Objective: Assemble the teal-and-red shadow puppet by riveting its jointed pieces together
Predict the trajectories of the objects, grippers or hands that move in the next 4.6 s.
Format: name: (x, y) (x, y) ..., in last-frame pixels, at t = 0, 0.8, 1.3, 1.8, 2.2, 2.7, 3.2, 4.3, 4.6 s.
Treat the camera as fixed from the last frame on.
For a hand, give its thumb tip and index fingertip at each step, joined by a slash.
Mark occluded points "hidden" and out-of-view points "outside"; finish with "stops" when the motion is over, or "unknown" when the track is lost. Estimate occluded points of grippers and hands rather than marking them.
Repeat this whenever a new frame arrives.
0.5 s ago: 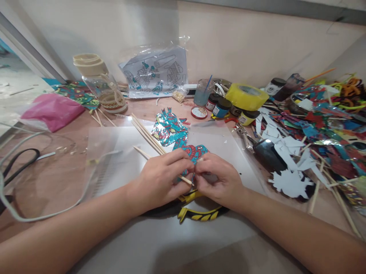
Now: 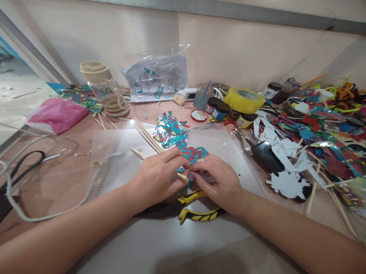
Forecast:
wooden stick: (160, 164) (159, 163) (154, 161) (156, 160) (155, 157) (154, 157) (151, 163) (128, 157) (129, 159)
left hand: (184, 172)/(187, 170) (184, 169)/(187, 167) (182, 166)/(187, 165) (186, 167)/(189, 168) (186, 166)/(189, 167) (186, 167)/(191, 166) (186, 167)/(188, 166) (170, 170)/(171, 173) (174, 166)/(174, 169)
right hand: (193, 174)/(192, 174) (192, 168)/(191, 165) (193, 165)/(198, 171) (192, 169)/(195, 175) (193, 168)/(196, 174) (195, 164)/(197, 172) (199, 163)/(198, 167) (192, 191)/(185, 174) (190, 187)/(189, 175)

